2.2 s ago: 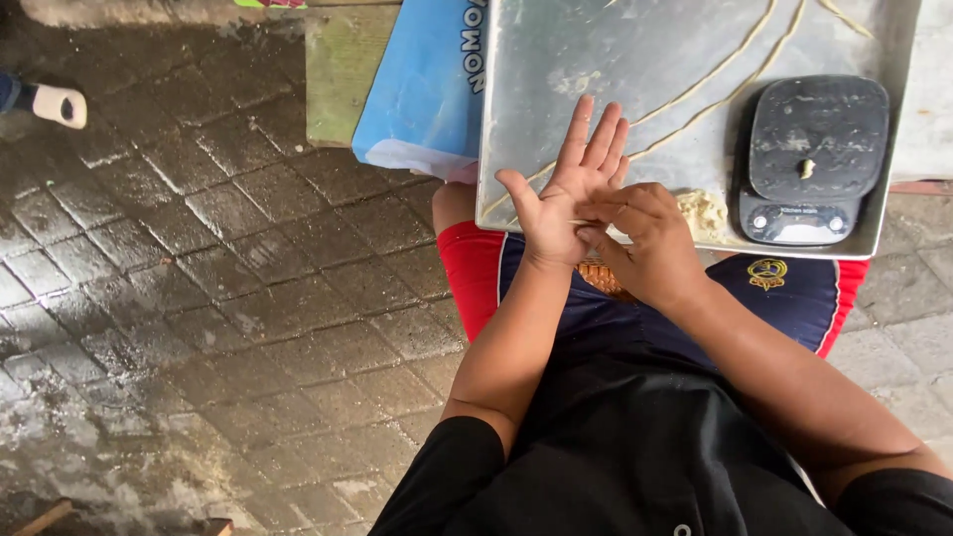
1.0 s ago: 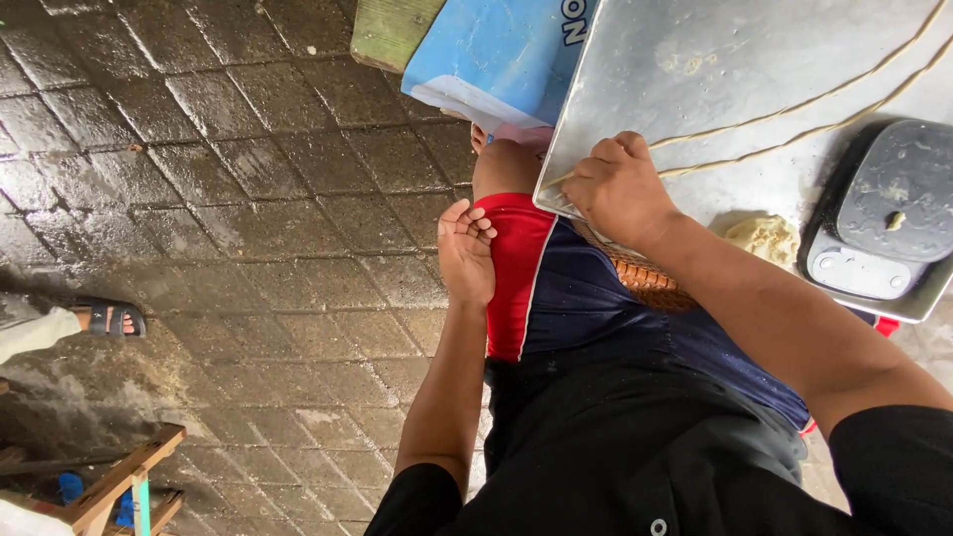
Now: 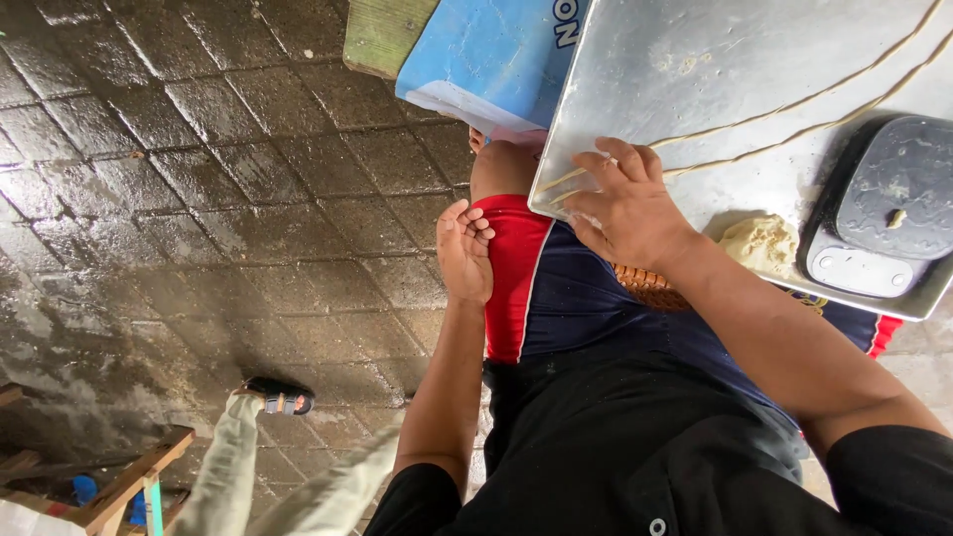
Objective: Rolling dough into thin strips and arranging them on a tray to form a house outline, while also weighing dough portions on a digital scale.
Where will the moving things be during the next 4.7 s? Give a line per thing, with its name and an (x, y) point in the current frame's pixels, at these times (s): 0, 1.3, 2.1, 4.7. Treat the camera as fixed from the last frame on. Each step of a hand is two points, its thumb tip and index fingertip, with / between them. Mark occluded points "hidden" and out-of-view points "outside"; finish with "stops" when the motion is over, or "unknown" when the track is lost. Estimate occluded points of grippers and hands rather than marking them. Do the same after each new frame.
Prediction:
small dough piece: (895, 217) (727, 276) (768, 277) hidden
small dough piece: hidden hidden (720, 291) (913, 240)
left hand: (449, 222)/(462, 203) (747, 307)/(754, 287) (703, 291)/(707, 284) (714, 219)/(763, 145)
right hand: (571, 217)/(572, 207) (786, 304)/(796, 300) (812, 296)/(817, 285) (738, 156)/(902, 123)

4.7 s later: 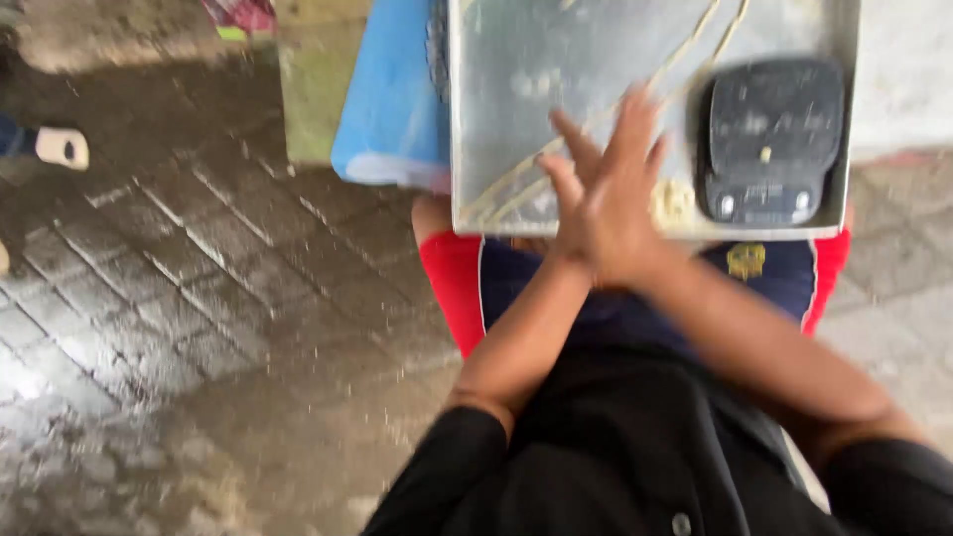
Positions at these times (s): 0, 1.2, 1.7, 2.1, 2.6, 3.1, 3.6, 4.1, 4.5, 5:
small dough piece: hidden hidden (573, 191) (574, 186) (576, 180) (564, 177) hidden hidden hidden (516, 179)
left hand: (556, 178)/(588, 113) (514, 151)/(614, 88) (485, 167)/(579, 92) (515, 182)/(561, 96) (485, 156)/(584, 89) (479, 175)/(558, 85) (356, 249)/(379, 206) (407, 269)/(417, 253) (410, 269)/(417, 253) (417, 268)/(417, 253)
right hand: (578, 127)/(670, 61) (575, 131)/(581, 68) (576, 199)/(589, 183) (594, 142)/(624, 50) (711, 82)/(671, 53) (573, 188)/(580, 180) (532, 176)/(534, 169) (517, 178)/(526, 183) (517, 178)/(523, 183) (544, 135)/(537, 133)

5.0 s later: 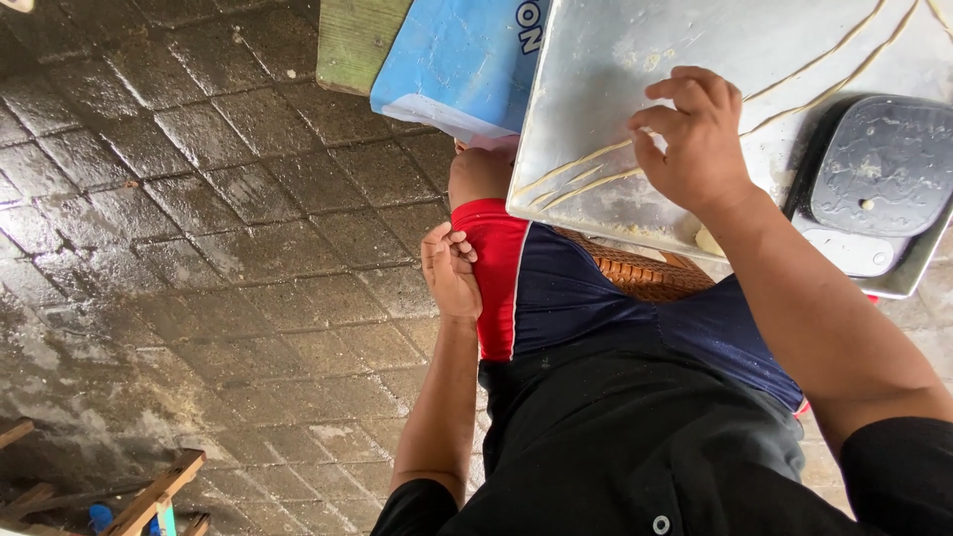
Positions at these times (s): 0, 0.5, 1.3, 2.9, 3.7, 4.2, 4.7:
small dough piece: (867, 204) (867, 204) (862, 203) hidden (739, 224) (645, 160) (620, 160)
left hand: (443, 243)/(447, 227) (444, 240)/(447, 226) (550, 236)/(551, 208) (779, 183)/(698, 176) (657, 154)/(787, 95) (447, 208)/(487, 153) (438, 259)/(449, 240)
right hand: (632, 132)/(625, 128) (588, 176)/(591, 174) (865, 199)/(857, 200) (798, 155)/outside (745, 232)/(756, 210) (651, 153)/(650, 153) (645, 146)/(640, 158)

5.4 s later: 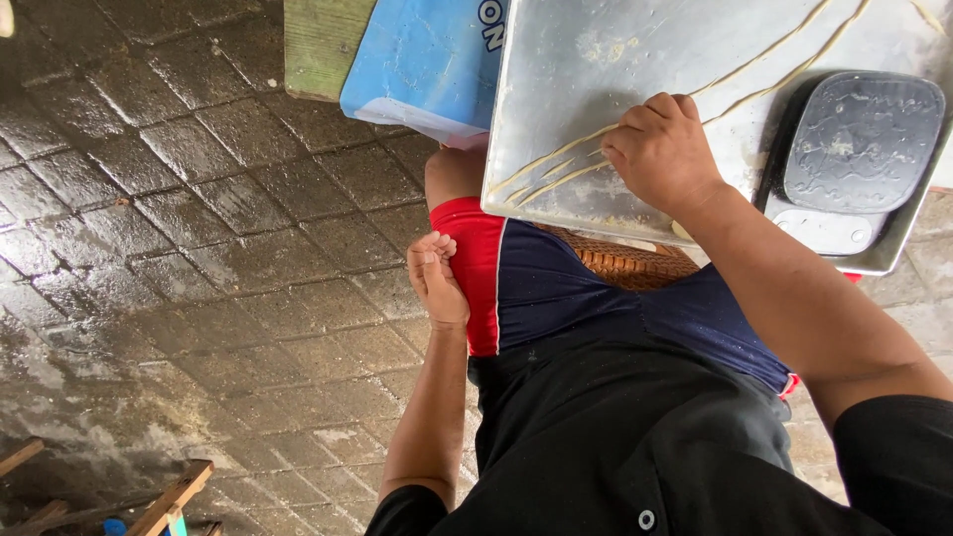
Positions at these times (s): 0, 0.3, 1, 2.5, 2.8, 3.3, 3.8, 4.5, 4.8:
small dough piece: hidden hidden hidden (711, 205) (823, 175) (830, 173) (770, 257) (828, 255) (848, 255)
small dough piece: hidden hidden hidden hidden hidden hidden hidden (850, 193) (869, 170)
left hand: (430, 254)/(436, 239) (430, 253)/(436, 239) (435, 246)/(439, 236) (625, 279)/(629, 267) (618, 276)/(621, 262) (659, 280)/(663, 266) (763, 255)/(764, 243) (859, 199)/(855, 186) (886, 168)/(865, 154)
right hand: (610, 138)/(612, 150) (610, 139)/(611, 148) (701, 131)/(701, 139) (727, 206)/(721, 200) (824, 178)/(820, 173) (831, 180)/(833, 174) (778, 265)/(807, 262) (830, 259)/(836, 251) (838, 268)/(849, 254)

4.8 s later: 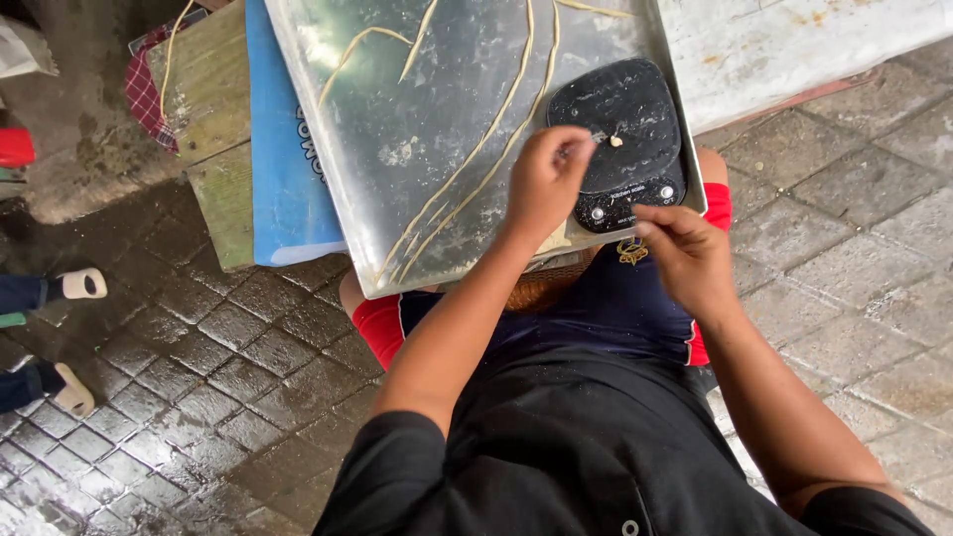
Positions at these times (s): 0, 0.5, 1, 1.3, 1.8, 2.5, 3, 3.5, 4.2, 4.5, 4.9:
small dough piece: (634, 214) hidden hidden hidden (479, 243) (469, 239) (431, 264) (466, 190) (470, 180) (469, 185) (465, 186)
left hand: (593, 145)/(590, 136) (458, 219)/(514, 136) (461, 193)/(438, 151) (431, 221)/(441, 156) (402, 218)/(477, 150) (392, 231)/(459, 160) (369, 260)/(421, 191) (357, 285)/(384, 239) (367, 349)/(372, 335) stops
right hand: (632, 229)/(636, 213) (504, 216)/(526, 141) (481, 220)/(491, 127) (431, 174)/(482, 122) (490, 164)/(527, 90) (488, 237)/(479, 230) (448, 269)/(440, 259) (468, 195)/(464, 193) (474, 152)/(477, 158) (474, 172)/(478, 178) (472, 165)/(472, 177)

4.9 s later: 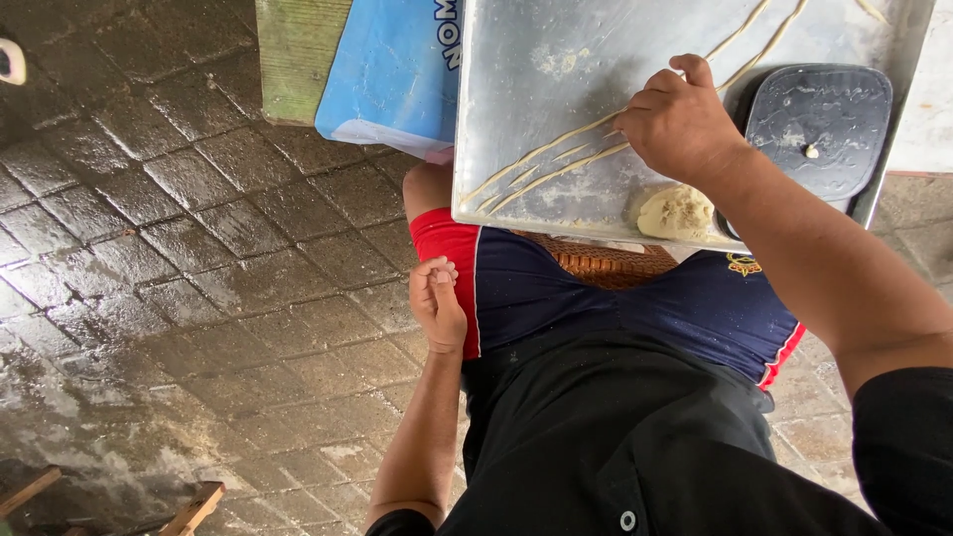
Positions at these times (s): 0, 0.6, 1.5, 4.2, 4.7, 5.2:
small dough piece: (812, 152) (812, 152) (692, 246) hidden hidden (675, 206)
left hand: (440, 273)/(445, 261) (438, 270)/(444, 258) (691, 256)/(689, 251) (737, 198)/(793, 145) (675, 187)/(744, 116) (604, 151)/(725, 87)
right hand: (633, 113)/(625, 127) (814, 64)/(797, 59) (705, 260)/(705, 250) (807, 229)/(916, 154) (735, 123)/(887, 105) (682, 224)/(694, 201)

